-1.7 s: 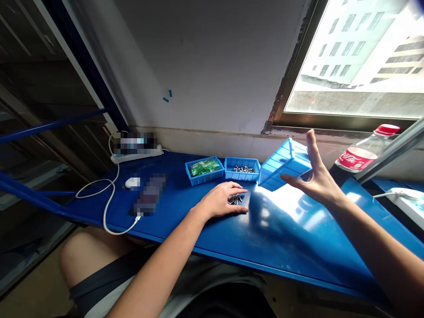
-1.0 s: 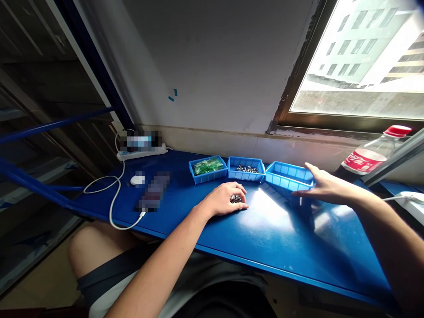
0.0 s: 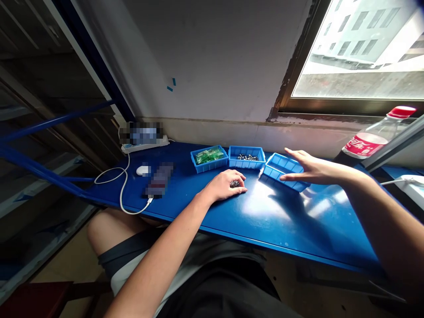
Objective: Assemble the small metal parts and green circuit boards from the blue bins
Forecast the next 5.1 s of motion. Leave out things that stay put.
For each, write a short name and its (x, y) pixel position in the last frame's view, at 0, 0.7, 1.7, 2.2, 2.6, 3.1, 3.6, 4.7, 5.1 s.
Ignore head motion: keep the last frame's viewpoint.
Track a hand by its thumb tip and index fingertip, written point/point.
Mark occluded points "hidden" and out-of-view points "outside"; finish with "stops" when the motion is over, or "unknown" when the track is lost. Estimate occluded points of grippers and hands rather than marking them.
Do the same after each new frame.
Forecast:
blue plastic bin: (286, 172) (286, 163) stops
blue plastic bin: (246, 158) (249, 149) (268, 174) (257, 171) (259, 171) (263, 136) (242, 153) stops
pile of small metal screws: (247, 158) (250, 149) (261, 179) (240, 182) (242, 184) (242, 184) (235, 183) stops
left hand: (247, 192)/(245, 191) (247, 190)/(243, 190) (251, 206)/(248, 168) unknown
right hand: (281, 175)/(284, 149) (255, 160)/(254, 136) (273, 186)/(265, 140) (254, 184)/(246, 136) (257, 184)/(244, 138) (266, 151)/(268, 132) (257, 169)/(257, 147) (262, 166)/(257, 163) (262, 157)/(258, 145)

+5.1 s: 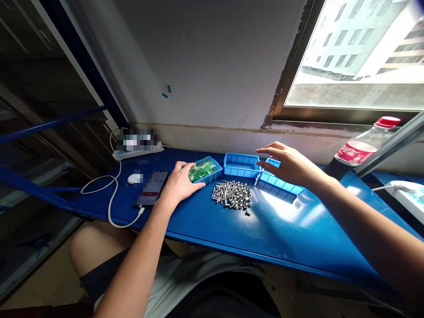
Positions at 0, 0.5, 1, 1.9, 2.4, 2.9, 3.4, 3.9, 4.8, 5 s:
blue plastic bin: (204, 172) (209, 167) (216, 164) (212, 164) (200, 163) stops
bunch of green circuit boards: (202, 170) (210, 165) (227, 162) (256, 173) (266, 177) (259, 176) (238, 179) (219, 178) (209, 195) (210, 190)
left hand: (203, 183)/(194, 164) (212, 179)/(208, 152) (219, 178)/(249, 159) (212, 177)/(216, 141) (197, 170)/(188, 149) (203, 172)/(192, 150) (255, 182)/(241, 160) (220, 173)/(221, 161) (206, 187)/(204, 173) (213, 194)/(210, 176)
right hand: (259, 165)/(254, 154) (212, 181)/(209, 160) (221, 174)/(222, 155) unknown

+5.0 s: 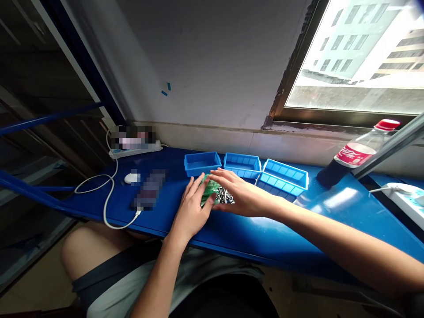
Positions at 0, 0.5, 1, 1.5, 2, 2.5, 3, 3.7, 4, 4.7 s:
bunch of green circuit boards: (211, 191) (216, 192) (216, 202) stops
left hand: (213, 194)/(210, 176) (233, 210)/(226, 188) (256, 192)/(258, 174) (254, 175)/(256, 174) (242, 180)/(251, 163) (247, 176)/(249, 173) (243, 179)/(248, 176) stops
right hand: (216, 209)/(207, 178) (256, 206)/(253, 201) (260, 207)/(258, 207) (250, 178)/(250, 174) (247, 182)/(247, 180) (249, 179)/(248, 175) (246, 180)/(247, 178) (249, 178)/(245, 177) (250, 178)/(244, 178) (249, 179)/(247, 174)

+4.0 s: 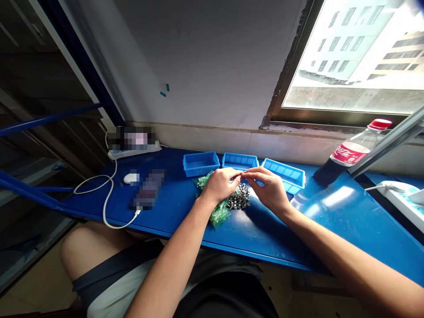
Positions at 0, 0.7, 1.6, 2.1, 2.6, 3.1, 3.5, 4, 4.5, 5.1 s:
left hand: (242, 177)/(246, 174) (243, 177)/(247, 177) (241, 178)/(247, 176) (236, 174)/(239, 170) (231, 170)/(237, 161) (226, 170)/(235, 156) (229, 170)/(237, 159) (235, 175)/(242, 167) (239, 177)/(244, 170) (240, 175)/(244, 167)
right hand: (247, 177)/(242, 177) (247, 178)/(245, 173) (244, 179)/(246, 177) (251, 175)/(251, 174) (244, 179)/(239, 177) (233, 195)/(229, 189) (233, 196)/(228, 189) (245, 178)/(239, 176) (247, 177)/(242, 177) (247, 177)/(245, 173)

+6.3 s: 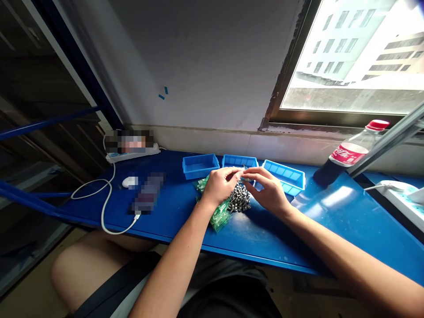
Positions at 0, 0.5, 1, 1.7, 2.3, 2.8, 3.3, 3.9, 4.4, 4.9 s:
small green circuit board: (241, 172) (246, 173) (241, 167) (248, 172) (242, 172) (246, 171) (220, 158) (208, 163) (199, 167) (199, 167)
left hand: (241, 173)/(244, 172) (242, 175)/(242, 172) (243, 175)/(243, 174) (247, 178)/(245, 173) (243, 177)/(241, 168) (236, 175)/(244, 177) (218, 162)/(222, 155) (205, 162)/(209, 163) (231, 169)/(234, 164) (239, 177)/(239, 167)
right hand: (245, 182)/(242, 178) (247, 179)/(246, 175) (247, 179)/(246, 171) (248, 179)/(250, 175) (246, 179)/(245, 175) (253, 176)/(251, 179) (248, 180)/(242, 177) (235, 212)/(231, 210) (244, 188)/(239, 175) (247, 181)/(251, 162)

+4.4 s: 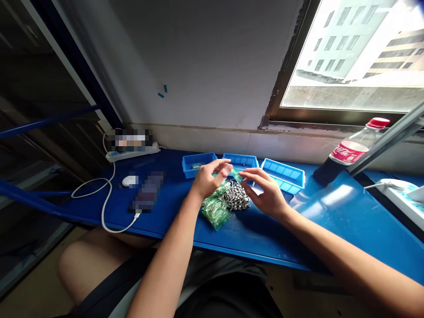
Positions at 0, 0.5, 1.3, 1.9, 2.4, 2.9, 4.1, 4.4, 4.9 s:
small green circuit board: (235, 175) (241, 174) (248, 169) (243, 173) (249, 170) (241, 173) (241, 169) (242, 171) (244, 172)
left hand: (230, 168)/(233, 162) (239, 176)/(238, 165) (248, 185)/(248, 172) (242, 177)/(243, 163) (247, 182)/(249, 168) (243, 176)/(247, 170) (240, 173)/(243, 169) (240, 174)/(240, 162) (234, 174)/(242, 174)
right hand: (243, 187)/(238, 174) (247, 180)/(250, 160) (248, 177)/(253, 163) (246, 179)/(244, 173) (247, 175)/(248, 171) (247, 178)/(247, 166) (246, 178)/(249, 168) (247, 176)/(246, 174) (253, 175)/(248, 174)

